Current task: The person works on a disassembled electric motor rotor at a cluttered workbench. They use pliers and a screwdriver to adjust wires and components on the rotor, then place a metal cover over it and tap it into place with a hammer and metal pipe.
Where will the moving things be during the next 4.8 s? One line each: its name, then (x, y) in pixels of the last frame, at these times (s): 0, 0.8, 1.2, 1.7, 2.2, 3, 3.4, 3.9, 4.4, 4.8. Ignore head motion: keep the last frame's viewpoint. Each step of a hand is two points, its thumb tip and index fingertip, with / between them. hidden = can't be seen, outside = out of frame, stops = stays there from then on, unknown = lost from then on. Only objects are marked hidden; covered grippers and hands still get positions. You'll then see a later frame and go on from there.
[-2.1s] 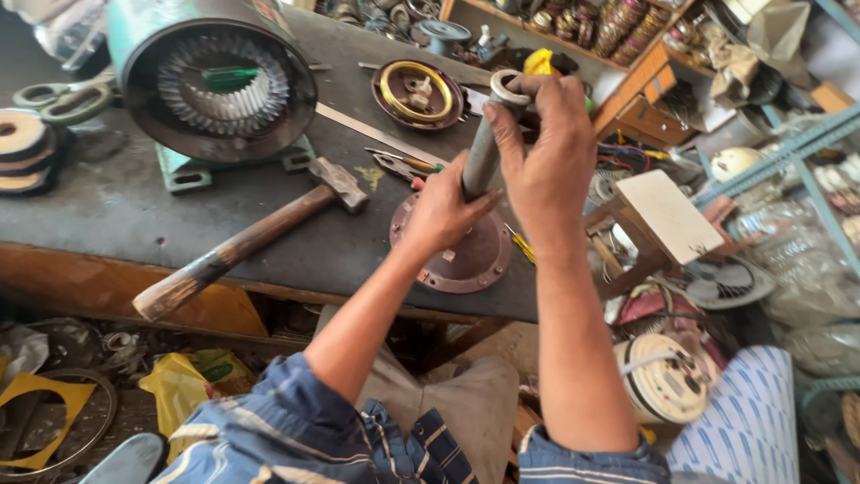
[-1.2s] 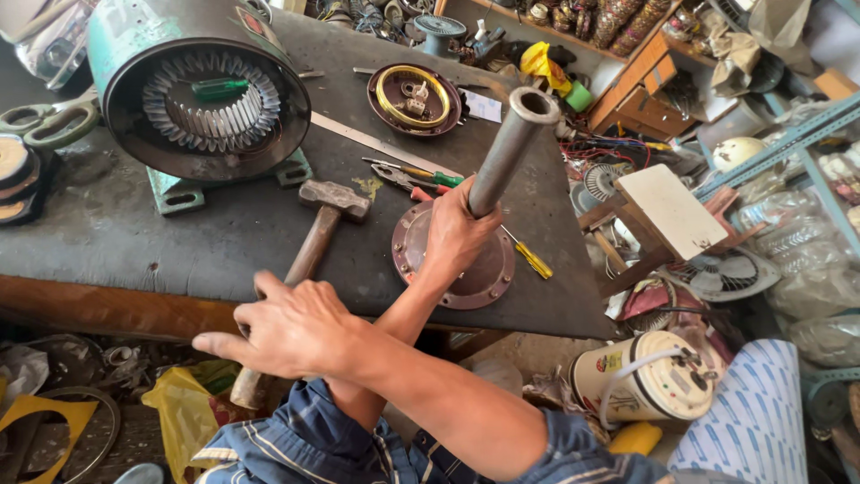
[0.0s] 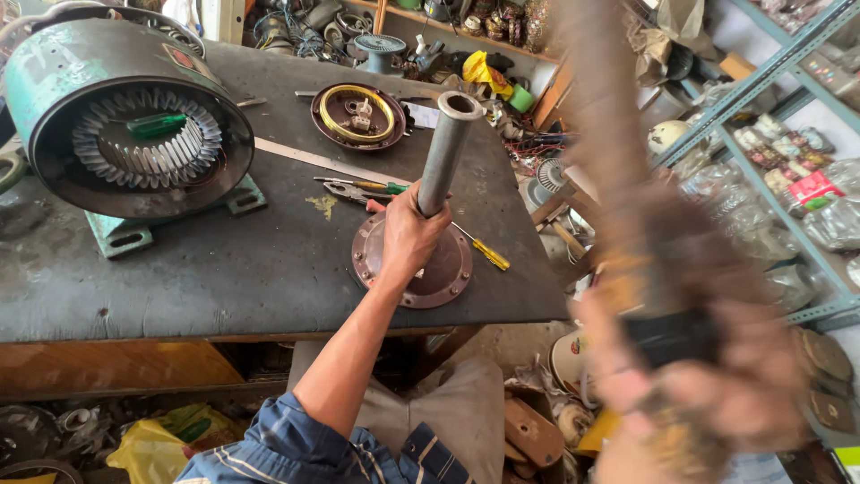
wooden-handled hammer: (611, 175) (633, 228) (635, 244) (586, 175) (703, 81) (591, 149) (572, 165) (572, 151) (710, 57) (556, 209)
steel pipe: (439, 168) (438, 174) (452, 174) (458, 178) (459, 182) (436, 176) (439, 181) (425, 178) (431, 179) (423, 175)
left hand: (445, 205)/(442, 194) (466, 197)/(463, 168) (466, 194)/(475, 181) (476, 196)/(480, 187) (472, 201)/(478, 192) (453, 200)/(464, 192) (456, 204)/(468, 193) (444, 201)/(458, 193) (446, 206)/(461, 198) (453, 196)/(448, 205)
right hand: (683, 380)/(660, 200) (674, 360)/(666, 231) (625, 284)/(612, 275) (588, 230)/(587, 145) (614, 193)/(628, 108) (598, 199)/(593, 116) (595, 220)/(585, 140) (572, 205)/(566, 111) (621, 135)/(651, 19) (580, 264)/(564, 185)

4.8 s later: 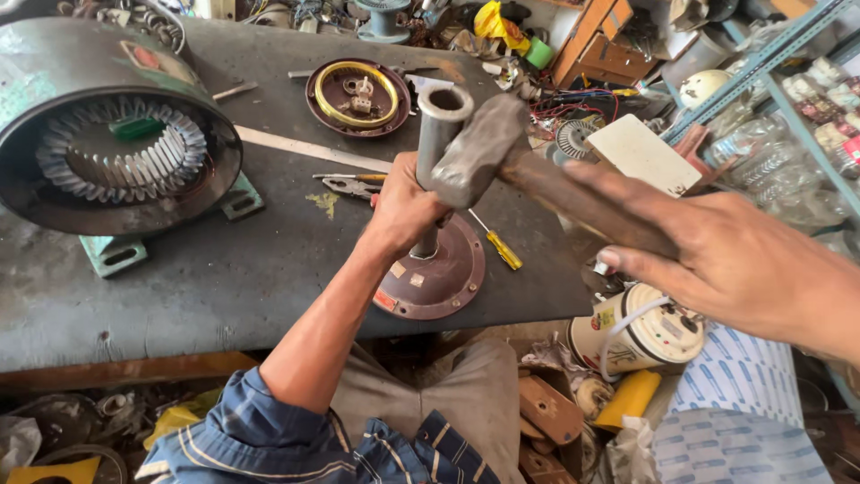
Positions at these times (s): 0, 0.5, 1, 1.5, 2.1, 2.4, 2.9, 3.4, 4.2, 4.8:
wooden-handled hammer: (580, 204) (634, 186) (665, 106) (779, 65) (653, 146) (624, 183) (626, 180) (607, 213) (544, 249) (544, 249)
steel pipe: (431, 164) (440, 165) (456, 182) (457, 185) (469, 188) (470, 190) (465, 182) (431, 106) (288, 199) (274, 197)
left hand: (465, 186)/(460, 196) (461, 194)/(476, 184) (474, 208)/(487, 202) (475, 214)/(491, 206) (483, 214)/(496, 208) (483, 213)/(496, 209) (478, 211)/(489, 205) (472, 123)/(479, 111) (310, 192)/(288, 158) (294, 176)/(284, 150)
right hand: (607, 266)/(590, 174) (642, 245)/(646, 155) (671, 175)/(686, 60) (716, 143)/(758, 26) (666, 215)/(668, 105) (636, 243)/(641, 147) (631, 251)/(636, 162) (608, 256)/(623, 195) (487, 301)/(496, 247) (445, 273)/(449, 238)

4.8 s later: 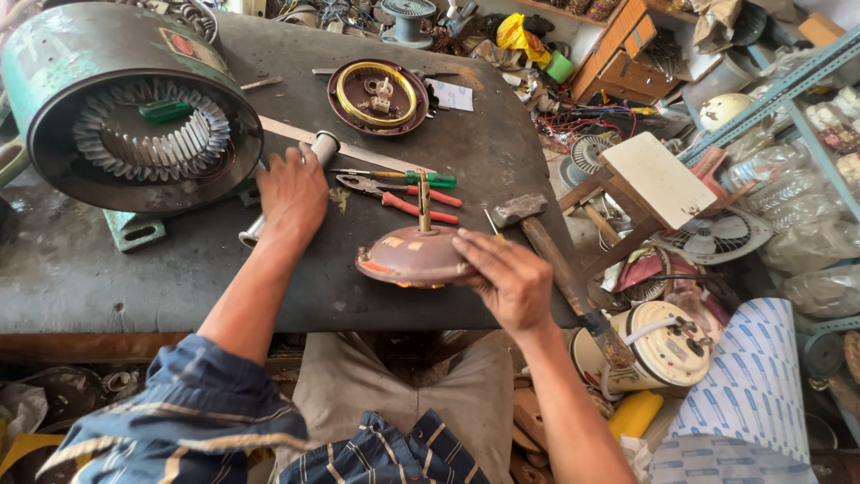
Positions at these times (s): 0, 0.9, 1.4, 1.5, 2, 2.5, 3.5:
maroon motor housing with copper windings: (419, 255) (407, 188) (409, 189) (409, 190) (406, 194) (406, 192) (393, 190)
gold metal ring: (376, 94) (376, 94) (376, 94) (376, 94) (376, 94) (375, 102) (350, 64)
left hand: (310, 170)/(303, 144) (376, 167)/(394, 148) (383, 165)/(397, 151) (381, 165)/(395, 152) (365, 149)/(377, 145) (375, 154)/(378, 122) (396, 99)/(395, 63)
right hand: (450, 273)/(457, 238) (416, 207)/(421, 147) (475, 164)/(476, 156) (473, 151)/(458, 147) (452, 151)/(434, 164) (452, 151)/(436, 167) (476, 138)/(469, 113)

